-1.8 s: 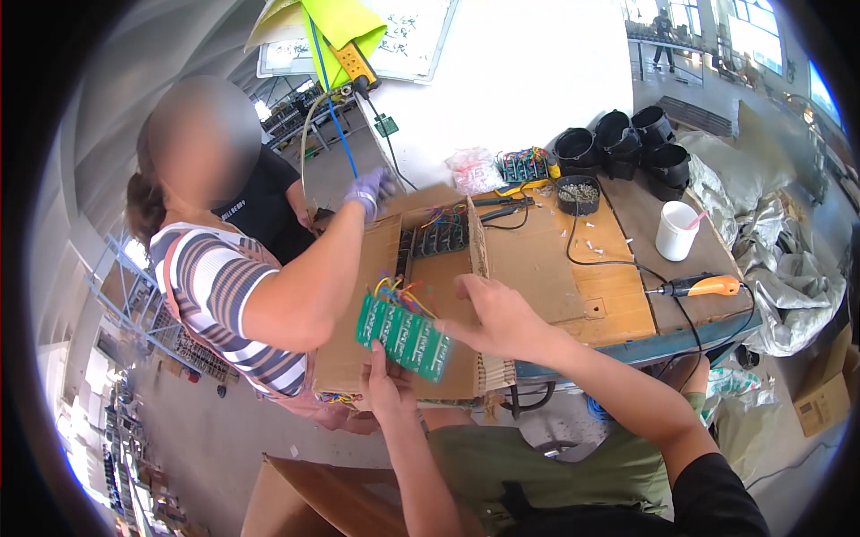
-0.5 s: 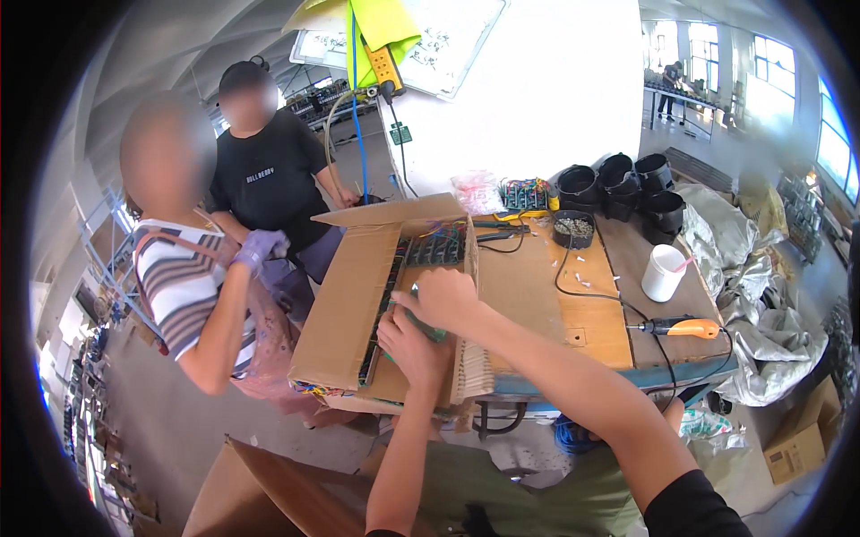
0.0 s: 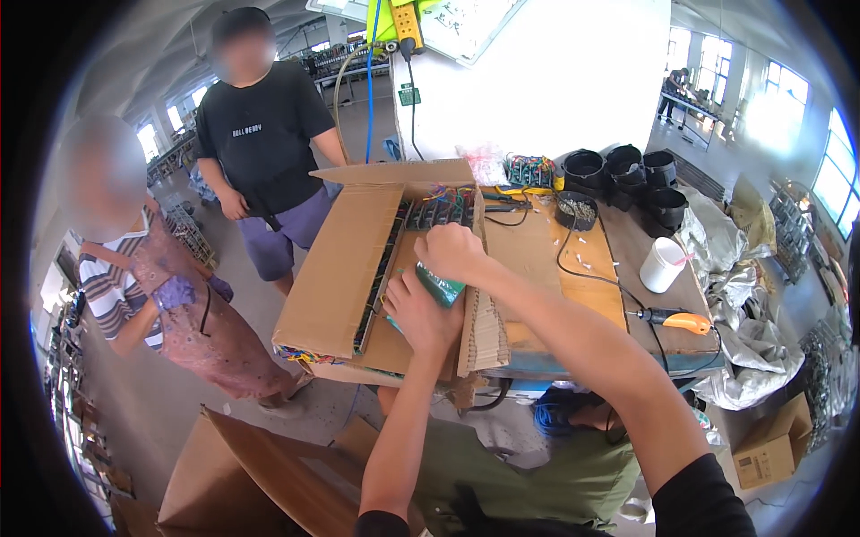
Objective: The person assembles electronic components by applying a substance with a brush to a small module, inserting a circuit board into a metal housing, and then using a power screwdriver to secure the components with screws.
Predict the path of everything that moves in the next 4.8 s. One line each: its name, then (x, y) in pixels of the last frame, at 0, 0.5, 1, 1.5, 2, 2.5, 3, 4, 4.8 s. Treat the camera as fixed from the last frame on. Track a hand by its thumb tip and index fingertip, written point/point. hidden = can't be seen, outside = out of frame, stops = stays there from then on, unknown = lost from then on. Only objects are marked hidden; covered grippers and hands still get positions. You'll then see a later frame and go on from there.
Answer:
green circuit board with heat sink and coloured wires: (441, 285) (439, 285) (441, 274) (442, 261) (556, 252) (619, 353) (613, 348) (576, 330) (625, 287)
green circuit board with heat sink and coloured wires: (400, 314) (402, 306) (401, 296) (401, 285) (451, 276) stops
pink brush: (684, 262) (684, 262) (684, 262) (684, 262) (684, 262) (684, 262) (684, 262) (662, 257) (682, 263)
left hand: (457, 288)/(414, 266) (457, 285)/(409, 254) (445, 291)/(406, 260) (464, 269)/(429, 236) (474, 293)/(427, 243) (609, 358)/(605, 333) (621, 382)/(605, 312) (561, 327)/(582, 314) (643, 307)/(631, 275)
right hand: (420, 241)/(437, 253) (421, 248)/(429, 252) (413, 251)/(413, 251) (446, 219)/(450, 227) (559, 204)/(542, 230) (639, 325)/(622, 319) (612, 355)/(627, 334) (674, 245)/(671, 250) (702, 265)/(698, 266)

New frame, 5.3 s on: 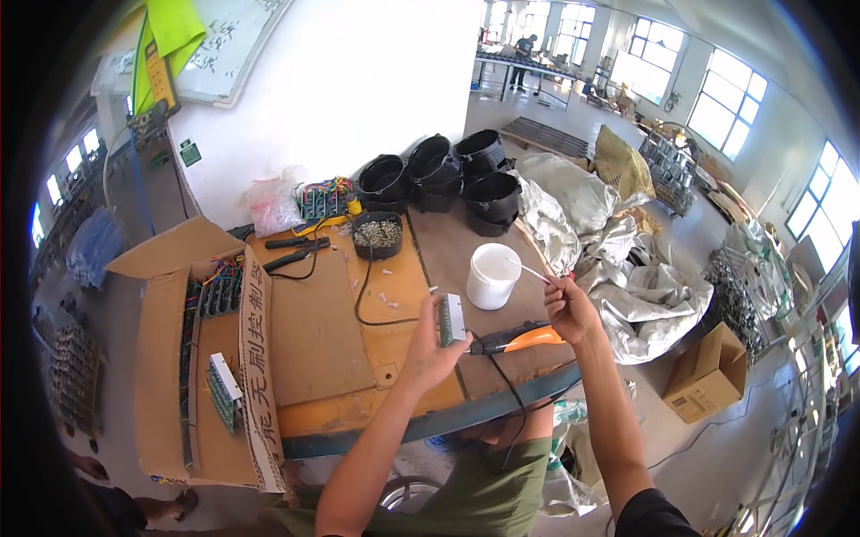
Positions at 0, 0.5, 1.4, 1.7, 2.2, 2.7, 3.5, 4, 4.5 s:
green circuit board with heat sink and coloured wires: (450, 321) (437, 364) (413, 382) (420, 386) (412, 392) (403, 385) (418, 423) (388, 438) (385, 435)
pink brush: (535, 274) (488, 339) (452, 394) (461, 378) (453, 382) (520, 275) (513, 270) stops
left hand: (470, 334)/(448, 298) (453, 377)/(434, 332) (438, 393)/(417, 346) (442, 396)/(425, 350) (435, 399)/(416, 354) (433, 394)/(412, 348) (444, 431)/(433, 389) (410, 434)/(393, 395) (394, 444)/(417, 423)
right hand: (554, 278)/(549, 279) (516, 329)/(509, 330) (490, 383)/(482, 383) (495, 365)/(489, 364) (489, 376)/(481, 375) (550, 276)/(544, 276) (546, 491)/(551, 494) (523, 464)/(524, 466) (524, 474)/(524, 478)

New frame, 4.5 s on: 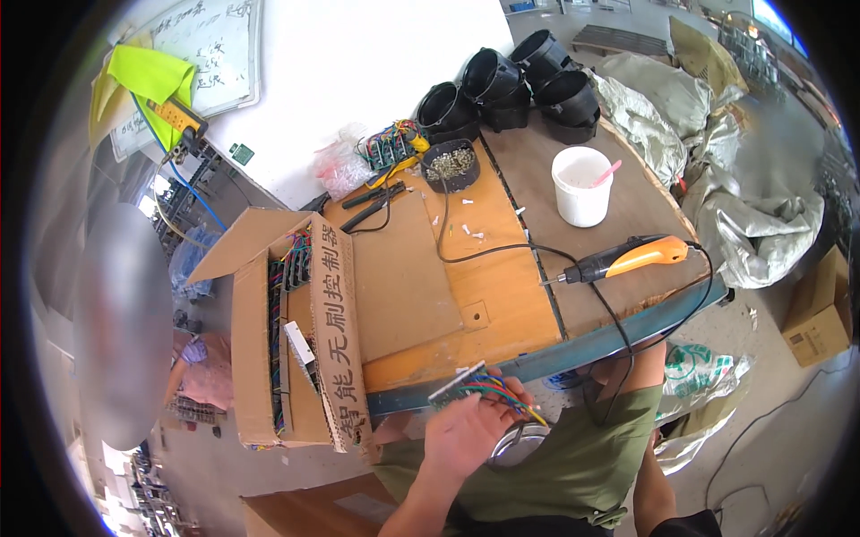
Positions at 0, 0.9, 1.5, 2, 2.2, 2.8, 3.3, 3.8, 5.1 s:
green circuit board with heat sink and coloured wires: (461, 388) (414, 426) (424, 439) (478, 425) (509, 394) (481, 331) (470, 346) stops
round black metal housing: hidden (747, 404) (431, 340) (431, 340) (431, 340) (449, 340) (460, 346) (463, 346) (480, 346)
left hand: (469, 398)/(499, 372) (425, 443)/(450, 403) (449, 452)/(462, 409) (519, 438)/(500, 369) (511, 470)/(484, 403) (489, 396)/(424, 331) (487, 394)/(424, 325) (492, 395)/(427, 325) (401, 366)/(399, 355)
right hand: (639, 416)/(638, 419) (769, 414)/(772, 415) (558, 315)/(555, 297) (565, 381)/(536, 384) (595, 326)/(567, 348) (515, 261)/(517, 288) (471, 293)/(489, 310) (464, 317)/(488, 318) (458, 151)/(457, 146)

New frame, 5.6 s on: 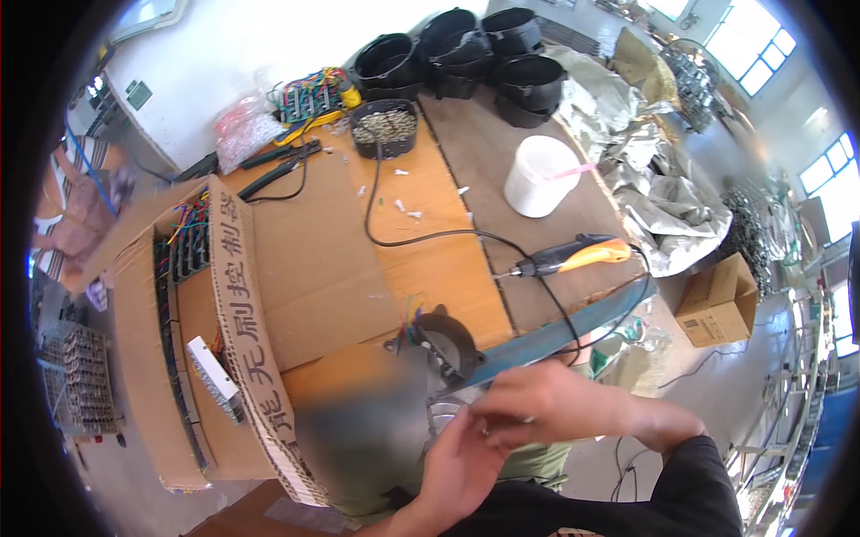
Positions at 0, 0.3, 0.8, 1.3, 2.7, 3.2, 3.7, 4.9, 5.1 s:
round black metal housing: (439, 348) (439, 348) (439, 348) (439, 348) (439, 348) (436, 358) (432, 357) (441, 349) (426, 359)
orange and black power screwdriver: (574, 255) (571, 255) (655, 292) (610, 439) (532, 270) (483, 255) (470, 246) (444, 230) (425, 307)
left hand: (462, 410)/(494, 402) (503, 411)/(513, 397) (461, 413)/(468, 410) (422, 430)/(440, 431) (473, 403)/(380, 353) (461, 390)/(394, 347) (464, 395)/(403, 363) (445, 359)/(408, 338) (448, 353)/(407, 332)
right hand: (500, 407)/(500, 387) (578, 239)/(561, 269) (641, 264)/(616, 256) (627, 420)/(622, 366) (508, 257)/(508, 221) (435, 269)/(439, 236) (417, 267)/(420, 234) (400, 279)/(400, 249) (394, 351)/(388, 319)

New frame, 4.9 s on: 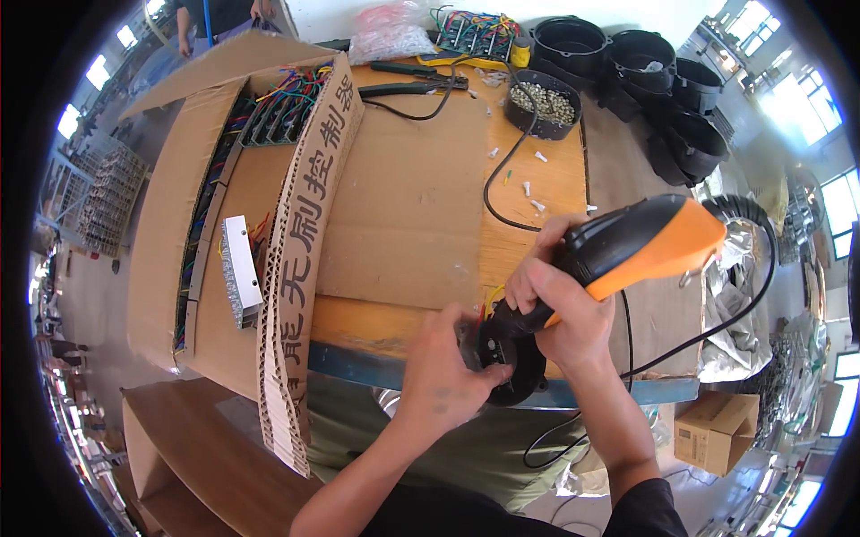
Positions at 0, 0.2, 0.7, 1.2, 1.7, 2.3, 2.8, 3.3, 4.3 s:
green circuit board with heat sink and coloured wires: (494, 348) (496, 353) (499, 366) (498, 368) (499, 367) (500, 365) (498, 365) hidden hidden
round black metal housing: (505, 360) (486, 364) (493, 365) (486, 367) (485, 369) (487, 374) (481, 374) (479, 359) hidden
orange and black power screwdriver: (615, 258) (604, 346) (631, 312) (622, 338) (624, 323) (619, 306) (621, 304) (609, 328) (619, 361)
left hand: (497, 368)/(471, 327) (505, 364)/(474, 322) (507, 398)/(473, 317) (505, 397)/(469, 321) (505, 395)/(471, 317) (505, 393)/(471, 310) (508, 390)/(473, 312) (497, 426)/(489, 388) (493, 401)/(488, 390)
right hand: (522, 275)/(535, 242) (477, 350)/(494, 316) (508, 314)/(530, 294) (495, 331)/(523, 302) (490, 324)/(519, 296) (499, 312)/(522, 275) (498, 317)/(517, 279) (478, 323)/(490, 290) (477, 346)/(485, 305)

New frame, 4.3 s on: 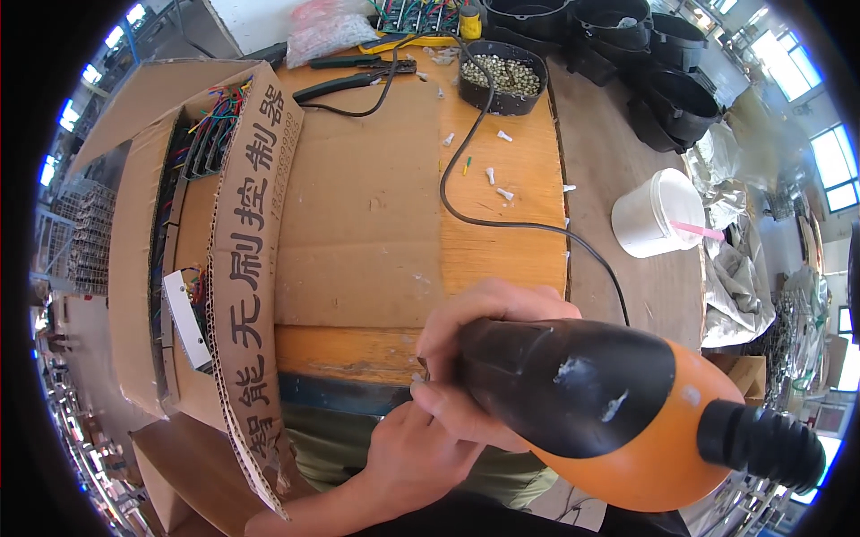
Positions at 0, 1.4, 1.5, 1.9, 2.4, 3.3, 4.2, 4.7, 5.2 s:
round black metal housing: hidden (469, 377) (476, 374) (483, 364) (486, 366) (488, 365) (488, 365) (488, 365) (470, 362)
orange and black power screwdriver: (598, 400) (596, 322) (594, 340) (604, 333) (600, 292) (701, 439) (692, 388) (663, 340) (663, 343)
left hand: (473, 420)/(464, 412) (497, 394)/(441, 329) (493, 388)/(448, 327) (493, 376)/(451, 329) (498, 373)/(463, 325) (425, 446)/(413, 416) (405, 382)/(415, 379) (491, 418)/(435, 344) (465, 405)/(461, 405)
right hand: (428, 390)/(426, 350) (501, 318)/(531, 253) (493, 335)/(524, 273) (457, 340)/(473, 285) (453, 328)/(463, 270) (737, 466)/(765, 397) (571, 391)/(604, 336) (565, 352)/(583, 300) (530, 367)/(549, 312)

